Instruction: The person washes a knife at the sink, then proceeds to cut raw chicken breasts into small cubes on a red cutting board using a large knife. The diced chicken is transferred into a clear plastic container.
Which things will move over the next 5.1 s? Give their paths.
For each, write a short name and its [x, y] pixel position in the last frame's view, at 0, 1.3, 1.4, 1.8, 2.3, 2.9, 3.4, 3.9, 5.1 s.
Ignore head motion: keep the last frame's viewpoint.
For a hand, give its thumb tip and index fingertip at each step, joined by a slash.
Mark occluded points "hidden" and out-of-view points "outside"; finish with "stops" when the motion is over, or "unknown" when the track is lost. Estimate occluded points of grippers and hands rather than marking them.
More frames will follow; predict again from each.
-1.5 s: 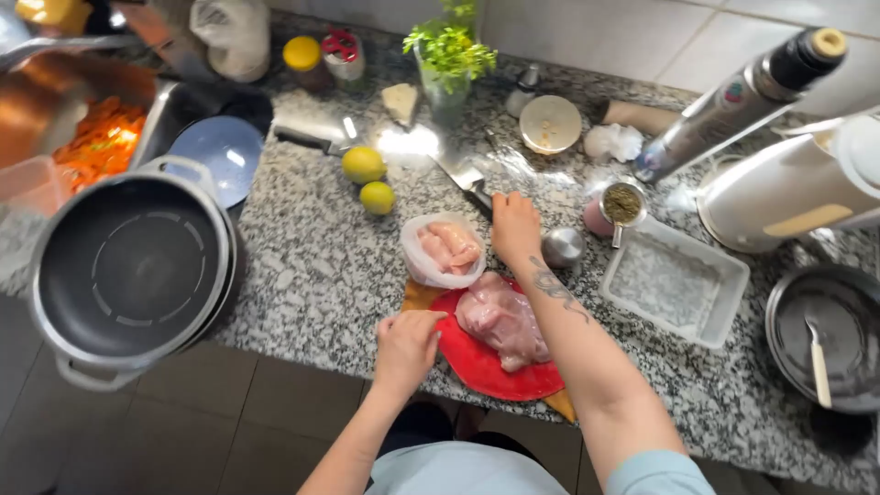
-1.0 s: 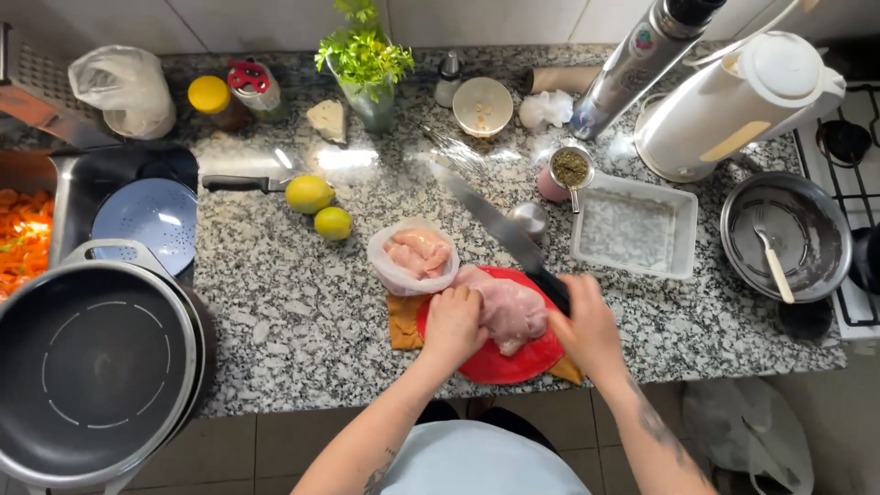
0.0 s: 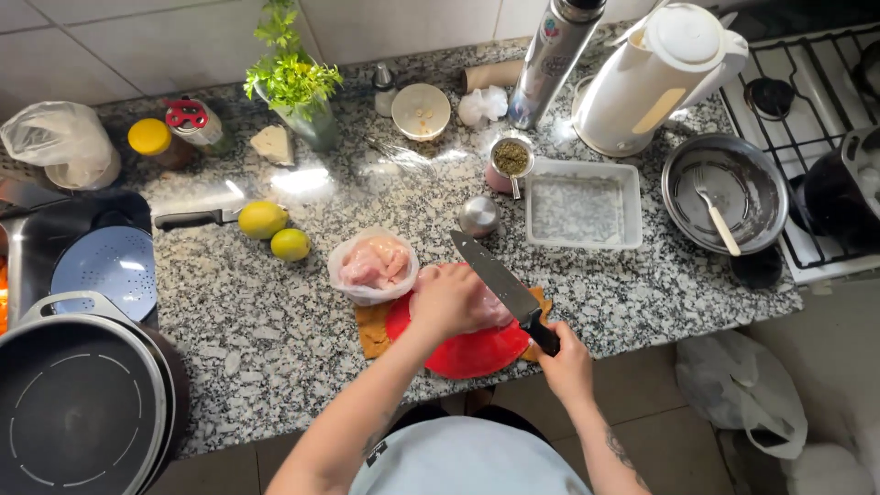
large black-handled chef's knife: [506, 292] [517, 281] [512, 278] [511, 270] [522, 279] [505, 317] [472, 326] [456, 289] [198, 415]
raw chicken breast: [470, 302] [467, 308] [467, 310] [436, 300] [453, 292] [468, 315] [472, 312] [472, 310] [459, 286]
left hand: [506, 316]/[475, 291] [463, 300]/[468, 281] [467, 296]/[460, 285] [437, 303]/[441, 279] [461, 295]/[455, 277] [455, 328]/[466, 307] [453, 322]/[454, 308] [451, 325]/[449, 312] outside
right hand: [535, 345]/[545, 335] [545, 329]/[554, 321] [546, 324]/[554, 313] [548, 317]/[556, 308] [547, 325]/[567, 317] [537, 363]/[537, 350] [494, 381]/[511, 368] [468, 337]/[483, 333] [219, 456]/[233, 445]

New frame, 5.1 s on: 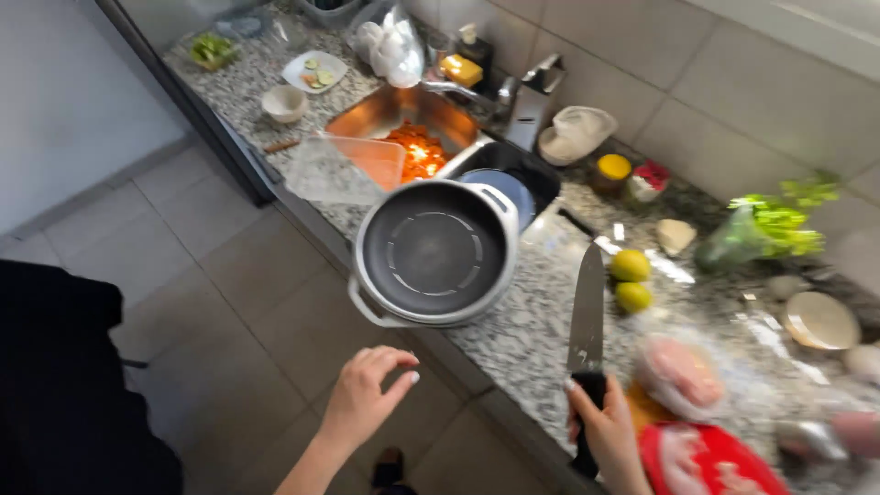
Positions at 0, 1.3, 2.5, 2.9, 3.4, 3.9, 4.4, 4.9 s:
large black-handled chef's knife: [587, 351] [427, 91] [415, 94] [401, 86] [416, 99] [439, 75] [415, 78] [482, 162]
chrome faucet handle: hidden [510, 75] [512, 84] [512, 84] [512, 84] [512, 84] [499, 48] [498, 6]
left hand: [414, 375]/[414, 366] [513, 87]/[525, 78] [413, 101]/[417, 103] [401, 110]/[403, 109] [409, 104]/[410, 106] [446, 58]/[452, 60] [487, 71]/[501, 70] unknown
right hand: [568, 386]/[580, 390] [435, 114]/[438, 104] [410, 86]/[418, 95] [406, 74]/[411, 67] [413, 98]/[429, 104] [448, 90]/[453, 81] [420, 88]/[422, 95] [470, 209]/[486, 191]

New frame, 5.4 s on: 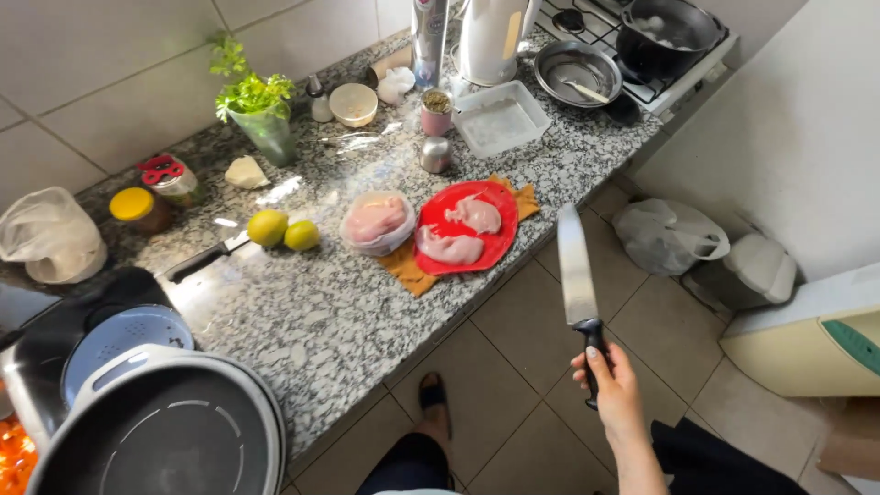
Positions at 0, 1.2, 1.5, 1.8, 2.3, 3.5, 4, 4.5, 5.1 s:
large black-handled chef's knife: [579, 292] [519, 184] [501, 197] [488, 206] [469, 200] [516, 193] [504, 191] [489, 189] [557, 209]
raw chicken breast: [476, 213] [474, 216] [484, 227] [480, 231] [483, 236] [475, 241] [475, 241] [475, 241] [459, 219]
left hand: [103, 357]/[108, 314] [510, 222]/[505, 213] [493, 203]/[483, 190] [484, 211]/[475, 199] [485, 219]/[476, 209] [463, 186]/[458, 190] outside [39, 278]/[9, 251] [482, 213]/[482, 202]
right hand: [590, 353]/[586, 342] [558, 197]/[551, 187] [540, 213]/[534, 202] [526, 227]/[521, 210] [505, 216]/[498, 204] [551, 216]/[553, 214] unknown

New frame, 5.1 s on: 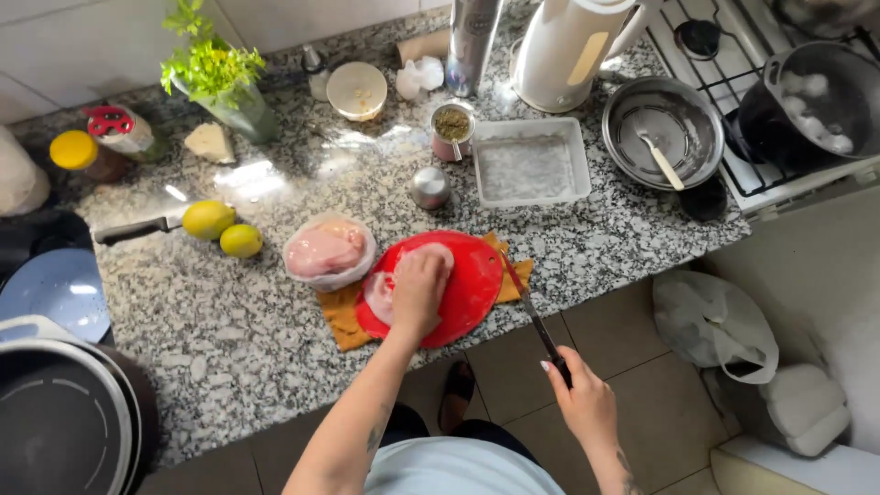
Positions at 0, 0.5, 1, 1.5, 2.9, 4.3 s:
large black-handled chef's knife: [532, 313] [476, 279] [456, 260] [451, 253] [446, 266] [451, 259]
raw chicken breast: [430, 264] [434, 264] [430, 262] [424, 263] [421, 270] [416, 275]
right hand: [548, 372]/[557, 354] [500, 332]/[508, 317] [470, 309]/[481, 302] [460, 287]/[471, 276] [457, 316]/[470, 309] [468, 299]/[481, 281]

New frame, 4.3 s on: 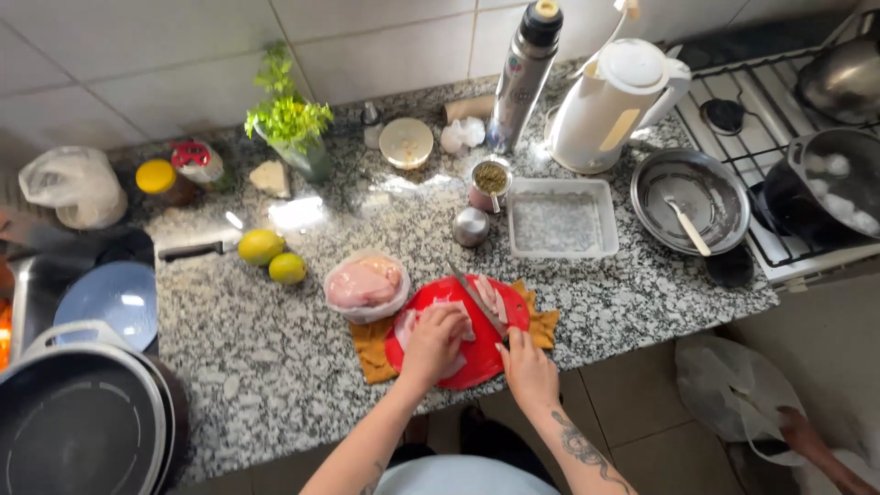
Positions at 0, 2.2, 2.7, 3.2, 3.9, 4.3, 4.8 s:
large black-handled chef's knife: [484, 308] [511, 396] [485, 308] [505, 330] [459, 302] [462, 304] [471, 325]
raw chicken breast: [455, 322] [466, 397] [460, 328] [473, 328] [460, 322] [465, 326] [461, 336]
right hand: [499, 350]/[513, 333] [745, 389]/[732, 334] [522, 361]/[527, 330] [527, 367]/[525, 349] [484, 345]/[488, 332] [485, 346]/[491, 335] [497, 373]/[505, 362]

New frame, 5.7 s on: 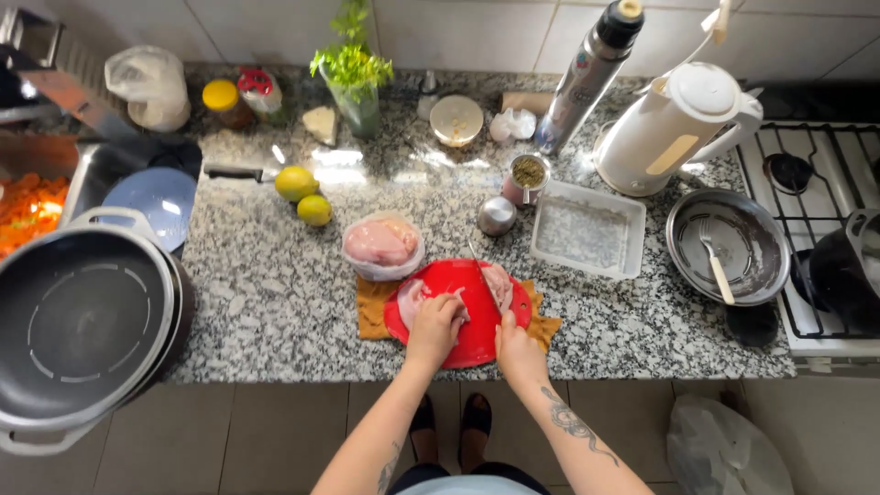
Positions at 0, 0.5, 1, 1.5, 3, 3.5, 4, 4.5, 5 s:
large black-handled chef's knife: [490, 286] [477, 306] [475, 307] [479, 296] [488, 293] [479, 311] [490, 298] [465, 301] [484, 301]
right hand: [496, 328]/[507, 318] [490, 358]/[501, 355] [489, 356]/[499, 346] [492, 340]/[500, 332] [499, 341]/[511, 329] [494, 363]/[503, 352] [501, 346]/[512, 339] [476, 346]/[485, 338] [497, 353]/[510, 340]

